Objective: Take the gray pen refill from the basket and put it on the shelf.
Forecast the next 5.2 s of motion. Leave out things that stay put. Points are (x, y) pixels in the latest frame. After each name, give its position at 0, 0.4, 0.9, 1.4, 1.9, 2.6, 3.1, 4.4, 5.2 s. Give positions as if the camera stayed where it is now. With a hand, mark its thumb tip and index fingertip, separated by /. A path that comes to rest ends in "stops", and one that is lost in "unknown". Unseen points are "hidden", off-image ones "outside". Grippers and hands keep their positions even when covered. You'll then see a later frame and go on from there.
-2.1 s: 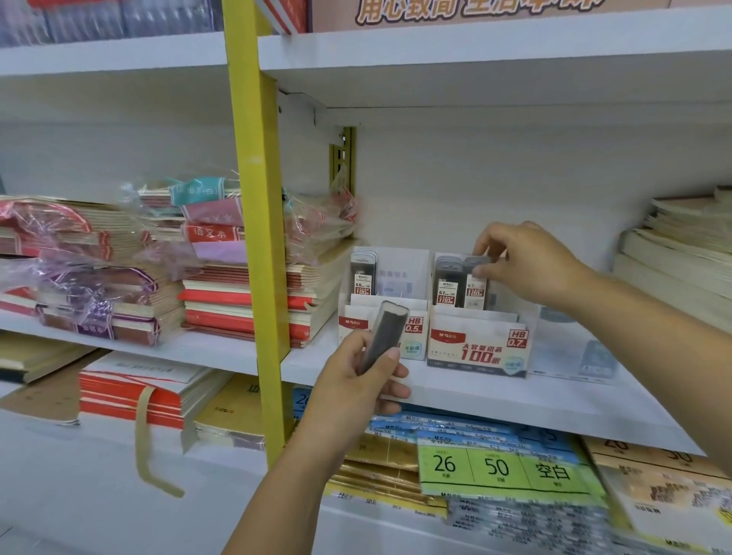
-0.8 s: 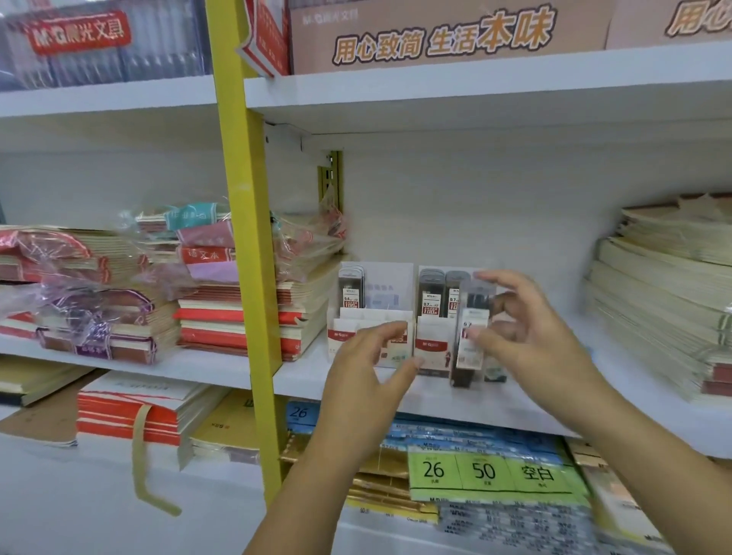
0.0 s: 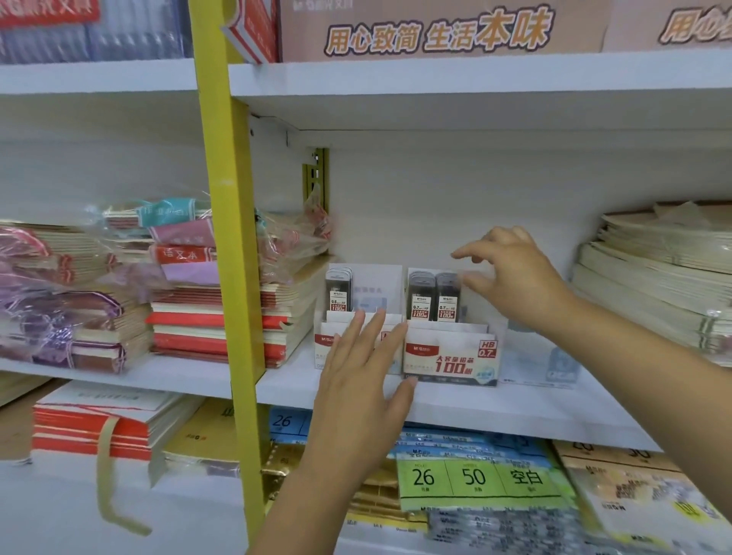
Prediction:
gray pen refill case: hidden hidden hidden hidden hidden hidden outside (428, 440) (427, 296)
gray pen refill case: hidden hidden hidden hidden hidden hidden hidden (387, 444) (350, 378)
gray pen refill case: hidden hidden hidden hidden hidden outside outside (352, 445) (321, 377)
gray pen refill case: hidden hidden hidden hidden hidden hidden hidden (367, 524) (336, 445)
left hand: (415, 373)/(409, 317) outside outside outside outside outside outside (386, 426)/(385, 410) (347, 356)/(348, 349)
right hand: (458, 271)/(450, 253) outside outside outside outside outside outside (420, 412)/(409, 370) (438, 285)/(456, 253)

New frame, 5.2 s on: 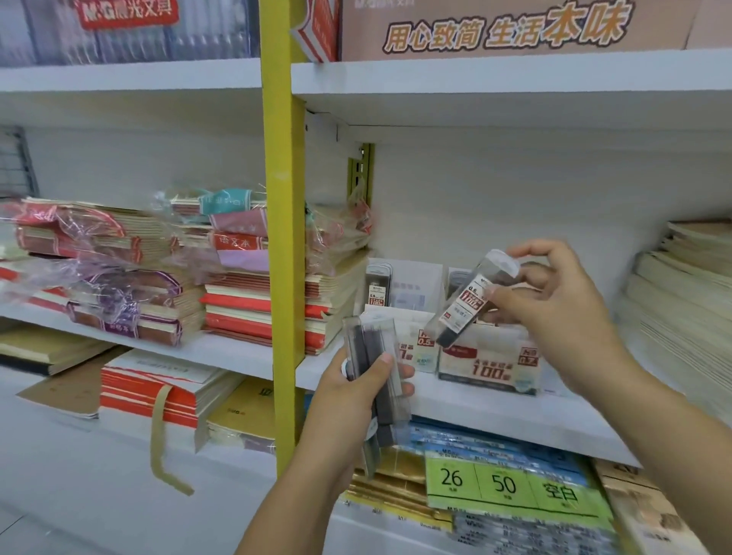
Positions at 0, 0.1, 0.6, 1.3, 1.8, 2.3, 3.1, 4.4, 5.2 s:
gray pen refill case: (471, 299) (446, 267) (397, 280) (386, 288) (386, 288) (386, 288) hidden hidden hidden
gray pen refill case: (387, 372) (370, 355) (348, 344) (367, 355) (400, 330) (407, 265) (393, 293) hidden hidden
gray pen refill case: hidden hidden hidden hidden (358, 383) (347, 370) (381, 379) (405, 277) (393, 288)
gray pen refill case: (358, 368) (346, 357) (329, 349) (342, 360) (334, 366) (324, 359) (355, 374) (334, 355) (394, 339)
gray pen refill case: (369, 435) (362, 431) (326, 410) (335, 415) (332, 419) (328, 411) (349, 431) (334, 409) (327, 412)
left hand: (385, 351)/(386, 343) (371, 340)/(368, 326) (348, 334)/(347, 326) (366, 345)/(371, 340) (355, 350)/(364, 339) (341, 338)/(350, 330) (380, 365)/(392, 355) (350, 349)/(359, 344) (376, 374)/(368, 356)
right hand: (482, 287)/(505, 257) (458, 254)/(475, 232) (404, 262)/(401, 252) (368, 322)/(359, 310) (409, 309)/(392, 286) (411, 249)/(409, 233) (386, 344)/(373, 330) (409, 259)/(404, 245) (402, 325)/(414, 305)

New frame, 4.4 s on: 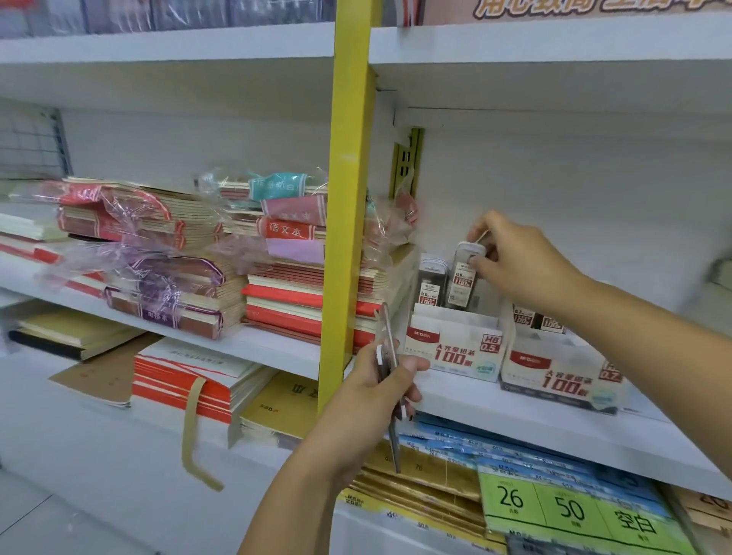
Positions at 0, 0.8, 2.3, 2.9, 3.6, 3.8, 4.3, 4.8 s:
gray pen refill case: (387, 357) (457, 343) (458, 289) stops
gray pen refill case: (392, 418) (384, 420) (387, 382) (496, 285) (432, 271) (431, 286) stops
left hand: (411, 352)/(422, 348) (443, 382)/(431, 361) (414, 363)/(405, 342) (455, 348)/(431, 307) (448, 356)/(435, 300) (449, 359)/(436, 302) (430, 522)/(427, 473) outside
right hand: (470, 256)/(466, 240) (474, 330)/(488, 307) (456, 270)/(454, 249) (522, 248)/(520, 244) (428, 242)/(429, 236) (430, 255)/(431, 250) (506, 481)/(485, 465) outside

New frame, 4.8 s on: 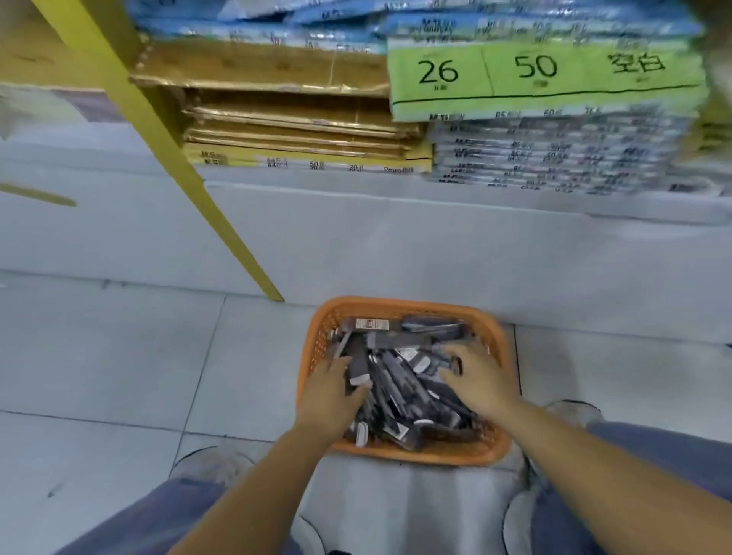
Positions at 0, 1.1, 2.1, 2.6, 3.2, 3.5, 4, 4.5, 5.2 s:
gray pen refill case: hidden (420, 351) outside outside hidden hidden outside hidden hidden
gray pen refill case: hidden (336, 357) outside outside hidden hidden hidden hidden hidden
left hand: (367, 380)/(348, 356) (353, 383)/(357, 372) outside outside unknown
right hand: (439, 369)/(435, 351) (422, 360)/(422, 344) unknown

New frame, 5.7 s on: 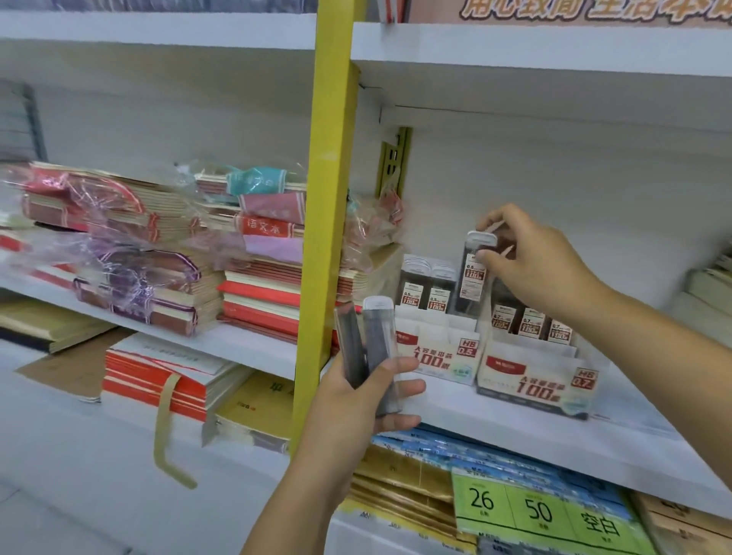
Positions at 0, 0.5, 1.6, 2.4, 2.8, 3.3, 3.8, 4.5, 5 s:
gray pen refill case: (474, 274) (465, 301) (465, 301) hidden hidden hidden hidden hidden hidden
gray pen refill case: (381, 352) (391, 359) (485, 266) (465, 297) (473, 302) (473, 302) (473, 302) hidden hidden
gray pen refill case: (352, 351) (351, 356) (364, 358) (374, 359) (420, 390) (436, 399) (495, 253) (467, 298) (467, 298)
left hand: (395, 354)/(393, 340) (402, 365)/(397, 346) (390, 368)/(408, 364) (398, 371)/(403, 366) (455, 412)/(442, 400) (418, 385)/(428, 379) (438, 366)/(411, 304) (436, 374)/(418, 316) outside
right hand: (475, 251)/(475, 228) (471, 260)/(468, 252) (501, 246)/(507, 228) (462, 268)/(467, 266) (426, 345)/(415, 335) (466, 400)/(462, 396) (495, 242)/(513, 207) (481, 265)/(473, 246) outside

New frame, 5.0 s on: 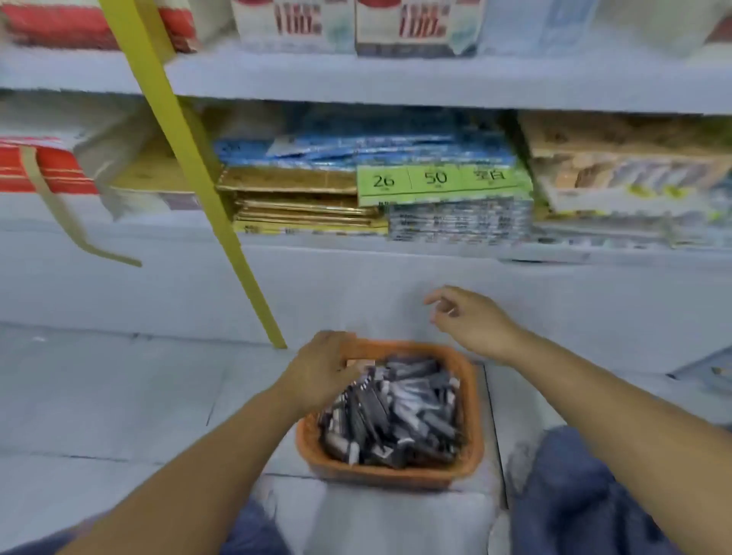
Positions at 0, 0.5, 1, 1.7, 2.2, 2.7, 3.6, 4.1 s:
bunch of gray pen refill cases: hidden hidden hidden (365, 399) (356, 385) (343, 367) (351, 252) (347, 157)
bunch of gray pen refill cases: hidden (415, 398) (415, 397) (424, 407) (422, 404) (431, 382) (396, 176) (393, 106)
left hand: (364, 360)/(359, 342) (375, 408)/(348, 397) (384, 402)/(354, 387) (387, 389)/(366, 386) (361, 389)/(361, 378) (341, 369)/(339, 367) (380, 243)/(385, 227) (376, 116)/(382, 112)
right hand: (433, 313)/(422, 303) (410, 410)/(421, 387) (410, 416)/(413, 392) (411, 406)/(417, 387) (411, 403)/(412, 389) (422, 379)/(423, 371) (367, 176)/(372, 154) (379, 81)/(372, 44)

